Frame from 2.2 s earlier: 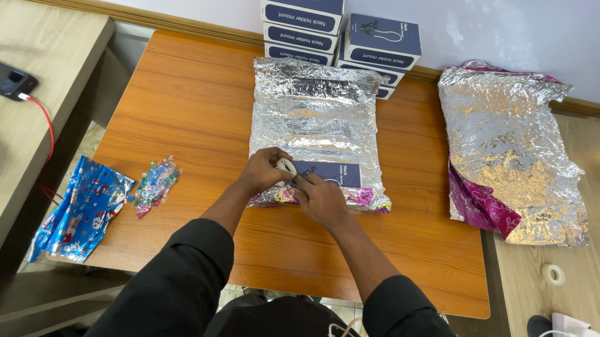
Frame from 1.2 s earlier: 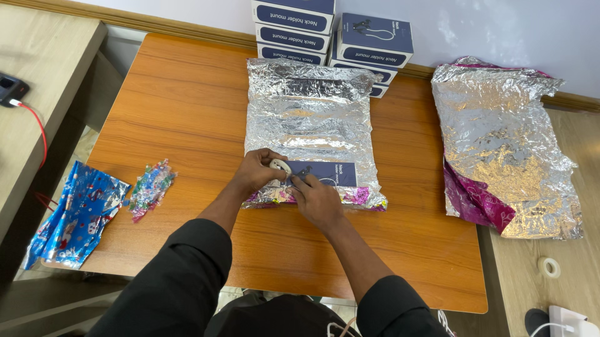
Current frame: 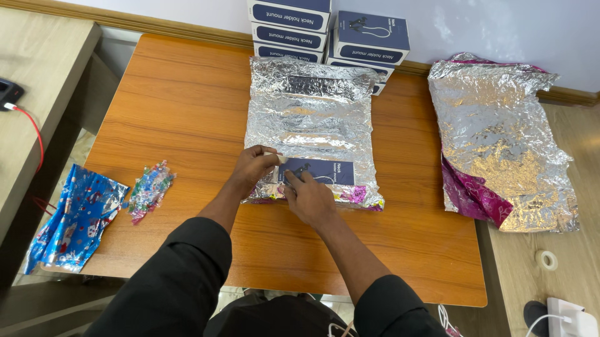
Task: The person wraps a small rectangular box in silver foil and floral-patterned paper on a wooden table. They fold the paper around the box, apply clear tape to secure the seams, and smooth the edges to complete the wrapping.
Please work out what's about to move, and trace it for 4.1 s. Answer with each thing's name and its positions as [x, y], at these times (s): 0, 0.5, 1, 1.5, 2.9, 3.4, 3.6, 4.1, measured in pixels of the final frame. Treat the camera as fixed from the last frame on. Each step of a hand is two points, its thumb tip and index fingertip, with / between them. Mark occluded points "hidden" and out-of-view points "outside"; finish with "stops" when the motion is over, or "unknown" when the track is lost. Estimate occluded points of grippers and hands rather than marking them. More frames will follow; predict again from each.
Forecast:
clear tape roll with spoked core: [278, 159] [290, 154] [335, 161] [343, 170] stops
thin black-handled cutting tool: hidden hidden [363, 204] [360, 218] [345, 225] stops
left hand: [278, 159]/[276, 154] [299, 162]/[291, 149] [340, 172]/[339, 156] [343, 167]/[345, 172] [349, 175]/[354, 155] [346, 179]/[357, 159] stops
right hand: [284, 189]/[287, 171] [325, 179]/[331, 171] [349, 179]/[346, 169] [347, 187]/[351, 177] [345, 187]/[350, 190] stops

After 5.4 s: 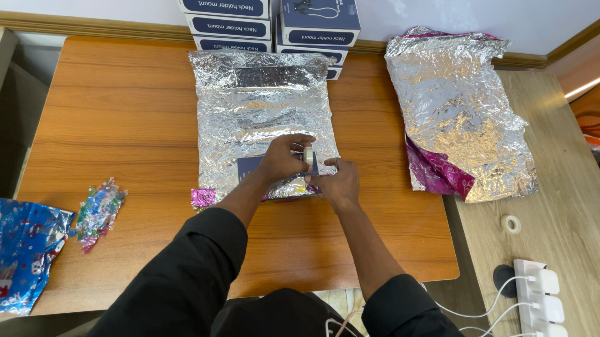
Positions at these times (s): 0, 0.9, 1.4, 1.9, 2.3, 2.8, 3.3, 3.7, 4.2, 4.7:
thin black-handled cutting tool: hidden [339, 198] [341, 200] [335, 198] [332, 196] [334, 196] [339, 187] [329, 190] [353, 190] [346, 199]
left hand: [309, 170]/[314, 141] [310, 177]/[311, 138] [313, 189]/[301, 151] [308, 190]/[301, 156] [307, 189]/[301, 156] [301, 180]/[301, 155] [310, 179]/[304, 155] [310, 180]/[303, 156] [308, 176]/[303, 156] [313, 182]/[310, 149]
right hand: [306, 181]/[324, 165] [310, 179]/[308, 154] [308, 179]/[309, 154] [308, 180]/[308, 160] [308, 179]/[309, 160] [308, 183]/[307, 160] [312, 170]/[305, 153] [311, 162]/[307, 155] [332, 165]/[328, 146] [325, 186]/[317, 172]

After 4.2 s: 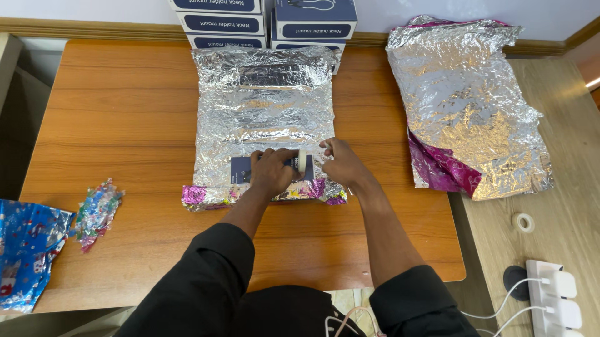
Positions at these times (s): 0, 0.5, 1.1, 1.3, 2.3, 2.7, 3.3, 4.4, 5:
clear tape roll with spoked core: [302, 161] [302, 163] [295, 163] [295, 164] [292, 167] [291, 164] [291, 164] [286, 157] [287, 157]
thin black-handled cutting tool: [348, 190] [339, 200] [327, 206] [327, 205] [315, 211] [324, 208] hidden hidden hidden
left hand: [301, 176]/[297, 155] [306, 183]/[303, 148] [297, 183]/[298, 155] [296, 183]/[296, 156] [298, 186]/[293, 160] [293, 181]/[293, 158] [295, 179]/[293, 157] [292, 169]/[292, 155] [290, 166]/[292, 156]
right hand: [326, 165]/[322, 144] [317, 186]/[310, 172] [311, 182]/[305, 174] [310, 181]/[305, 172] [307, 178]/[305, 174] [311, 170]/[314, 165] [301, 184]/[304, 174] [300, 183]/[302, 170] [282, 186]/[305, 166]

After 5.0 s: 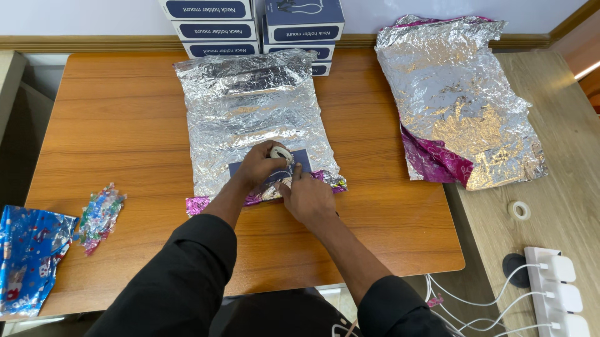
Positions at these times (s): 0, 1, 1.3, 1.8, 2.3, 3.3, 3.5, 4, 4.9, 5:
clear tape roll with spoked core: [281, 155] [283, 156] [283, 155] [283, 157] [281, 159] [295, 161] [307, 157] [368, 167] stops
thin black-handled cutting tool: hidden [371, 190] [368, 190] [367, 195] [347, 189] [343, 194] stops
left hand: [284, 164]/[286, 154] [286, 166]/[288, 153] [285, 165]/[287, 153] [285, 166]/[287, 154] [285, 168]/[285, 156] [296, 161]/[303, 165] [298, 160]/[303, 157] [273, 172]/[268, 157] [220, 175]/[211, 174] [220, 182]/[206, 188]
right hand: [277, 184]/[299, 163] [337, 184]/[340, 179] [348, 158]/[347, 159] [351, 162]/[352, 161] [347, 181]/[346, 169] [315, 179]/[302, 162] [315, 172]/[311, 160] [366, 176]/[370, 167] [257, 205]/[273, 168] [258, 205]/[274, 167]

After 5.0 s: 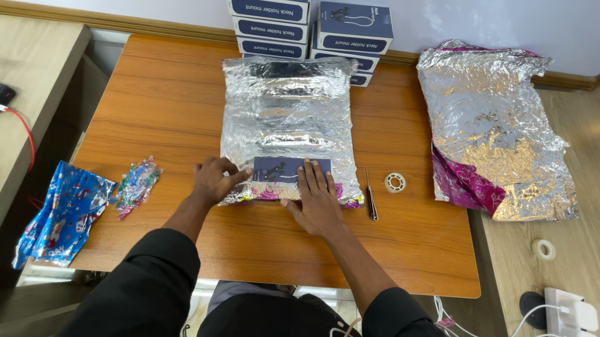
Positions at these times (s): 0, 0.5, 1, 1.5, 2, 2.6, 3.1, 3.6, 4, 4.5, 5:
left hand: [250, 174]/[235, 177] [216, 190]/[218, 183] [218, 204]/[216, 204] [281, 174]/[286, 161] [307, 181]/[307, 162] [308, 182]/[308, 162] [300, 180]/[309, 166] [300, 187]/[308, 172] [299, 190]/[305, 169] [299, 188]/[293, 165] [293, 192]/[290, 164]
right hand: [282, 201]/[302, 168] [283, 200]/[303, 168] [285, 201]/[305, 167] [292, 204]/[309, 169] [332, 206]/[345, 171] [338, 187]/[346, 172] [303, 213]/[305, 183] [304, 216]/[304, 182] [309, 221]/[307, 179] stops

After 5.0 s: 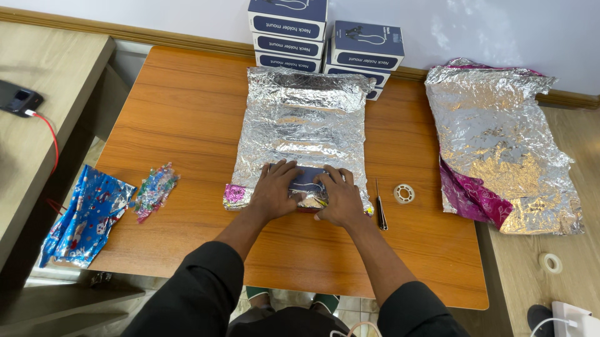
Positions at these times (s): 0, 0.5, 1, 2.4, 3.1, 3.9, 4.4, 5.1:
silver foil floral wrapping sheet: [302, 138] [301, 146] [297, 154] [297, 167] [298, 167] [300, 167] stops
left hand: [302, 196]/[301, 169] [289, 222]/[299, 179] [293, 213]/[297, 191] [283, 225]/[294, 195] [283, 221]/[295, 194] [253, 214]/[254, 188] [237, 187]/[236, 186] [231, 183]/[226, 173]
right hand: [318, 222]/[316, 182] [321, 228]/[317, 185] [313, 224]/[306, 182] [385, 216]/[379, 205] [388, 185]/[390, 182] [307, 222]/[308, 186] stops

